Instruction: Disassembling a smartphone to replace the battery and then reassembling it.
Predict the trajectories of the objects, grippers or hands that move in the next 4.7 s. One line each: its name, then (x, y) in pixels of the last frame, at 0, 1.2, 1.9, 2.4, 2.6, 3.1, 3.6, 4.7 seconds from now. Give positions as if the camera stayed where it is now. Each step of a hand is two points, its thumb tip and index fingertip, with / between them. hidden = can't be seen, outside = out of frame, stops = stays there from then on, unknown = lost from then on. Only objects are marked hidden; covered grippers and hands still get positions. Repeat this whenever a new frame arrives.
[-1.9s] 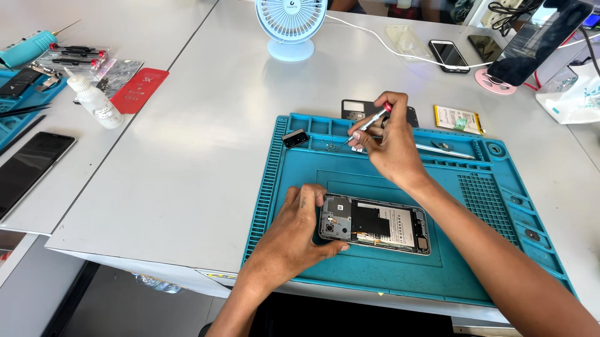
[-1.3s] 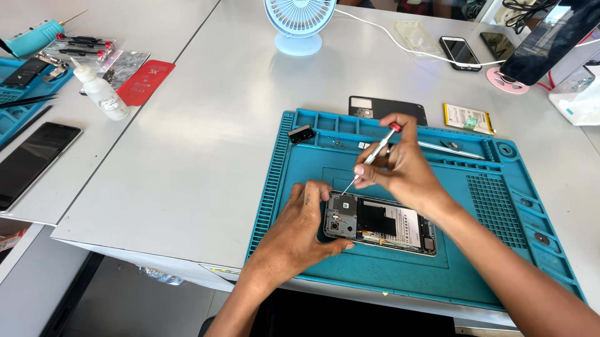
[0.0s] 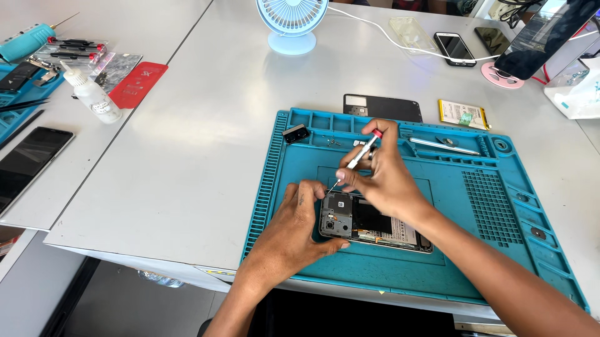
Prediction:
silver precision screwdriver with red cap: (358, 158) (378, 119) (380, 122) (411, 134) (427, 129) (417, 135) (372, 174) (372, 174)
right hand: (337, 172)/(362, 136) (361, 136)/(381, 100) (367, 135)/(384, 104) (395, 149)/(401, 130) (407, 136)/(422, 128) (396, 150)/(410, 134) (353, 189)/(380, 155) (358, 189)/(379, 153)

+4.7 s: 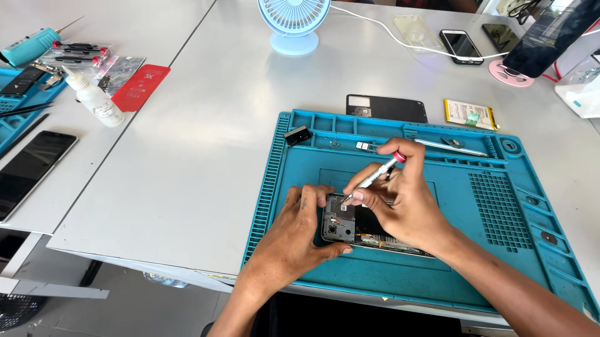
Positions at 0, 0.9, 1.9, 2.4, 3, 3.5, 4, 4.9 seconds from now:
silver precision screwdriver with red cap: (372, 178) (367, 183) (347, 195) (355, 186) (407, 147) (380, 177) (364, 184) (363, 183)
left hand: (348, 252)/(322, 212) (348, 255)/(338, 215) (347, 254)/(322, 214) (351, 254)/(330, 210) (350, 253)/(330, 202) (352, 254)/(326, 212) (352, 254)/(326, 214) (352, 253)/(329, 208)
right hand: (358, 193)/(379, 156) (353, 197)/(370, 162) (352, 207)/(340, 181) (350, 201)/(351, 170) (390, 163)/(407, 123) (359, 194)/(387, 147) (347, 196)/(373, 167) (347, 194)/(371, 164)

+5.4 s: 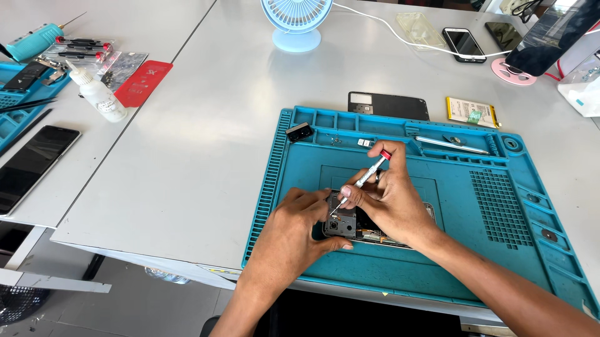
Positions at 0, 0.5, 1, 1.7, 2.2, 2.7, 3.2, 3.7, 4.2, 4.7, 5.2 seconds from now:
silver precision screwdriver with red cap: (362, 181) (361, 181) (341, 201) (333, 192) (356, 157) (361, 113) (384, 161) (393, 182) (394, 182) (372, 196) (377, 188)
left hand: (348, 252)/(326, 222) (349, 251)/(318, 221) (346, 247)/(321, 207) (340, 246)/(323, 193) (341, 237)/(317, 202) (341, 237)/(317, 203) (340, 239)/(321, 205) (346, 239)/(328, 208) stops
right hand: (345, 191)/(369, 161) (345, 190)/(370, 161) (342, 208)/(328, 189) (338, 202)/(315, 177) (346, 177)/(356, 134) (353, 131)/(361, 92) (370, 173)/(392, 129) (376, 192)/(402, 158) (378, 190)/(404, 157) (364, 212)/(361, 174) (360, 217)/(372, 172)

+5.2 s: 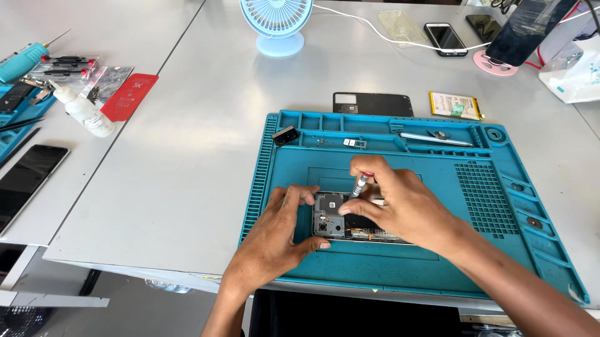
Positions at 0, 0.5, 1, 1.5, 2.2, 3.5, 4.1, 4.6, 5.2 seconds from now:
silver precision screwdriver with red cap: (359, 187) (358, 188) (349, 104) (343, 116) (340, 189) (330, 200) (319, 209) (321, 209) (331, 109)
left hand: (329, 241)/(312, 210) (328, 242)/(311, 208) (324, 244)/(309, 209) (324, 243)/(309, 207) (326, 247)/(310, 198) (327, 248)/(308, 200) (328, 249)/(303, 191) stops
right hand: (344, 217)/(354, 172) (344, 215)/(355, 175) (336, 121)/(350, 83) (327, 129)/(346, 87) (321, 204)/(342, 166) (318, 216)/(326, 182) (315, 230)/(309, 193) (318, 227)/(309, 192) (321, 122)/(331, 86)

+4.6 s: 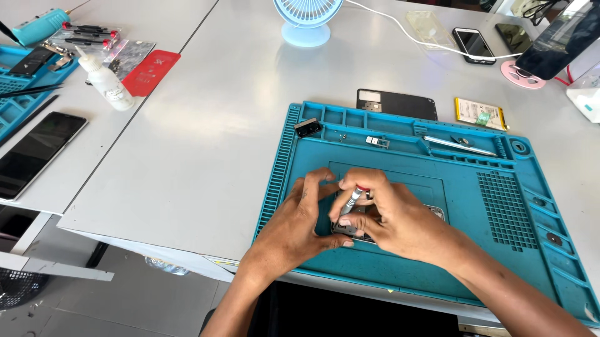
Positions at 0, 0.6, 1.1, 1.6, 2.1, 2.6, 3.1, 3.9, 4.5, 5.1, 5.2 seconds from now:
silver precision screwdriver with red cap: (351, 203) (366, 103) (378, 117) (379, 181) (376, 183) (360, 203) (357, 197) (357, 102) (399, 192) stops
right hand: (344, 221)/(342, 185) (353, 115)/(369, 79) (364, 130)/(387, 87) (364, 191)/(386, 154) (360, 193)/(383, 158) (350, 229)/(358, 190) (354, 214)/(348, 182) (343, 113)/(357, 81) (384, 210)/(407, 160) (383, 214)/(403, 167) (384, 214)/(404, 166)

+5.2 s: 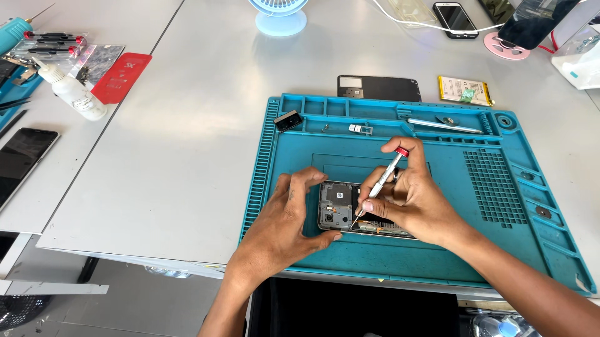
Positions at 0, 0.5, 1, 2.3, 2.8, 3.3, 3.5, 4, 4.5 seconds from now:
silver precision screwdriver with red cap: (380, 185) (360, 217) (365, 209) (330, 97) (363, 126) (351, 179) stops
left hand: (336, 238)/(321, 181) (336, 239)/(321, 181) (337, 236)/(322, 179) (335, 239)/(319, 181) (335, 239)/(319, 183) (324, 237)/(318, 222) (322, 235)/(317, 235) (322, 232)/(323, 235) (325, 234)/(336, 229)
right hand: (364, 205)/(382, 154) (355, 232)/(342, 201) (371, 217)/(356, 186) (325, 115)/(322, 74) (350, 144)/(363, 105) (341, 195)/(346, 174) (339, 197)/(346, 175) (339, 198)/(345, 177) (341, 193)/(350, 172)

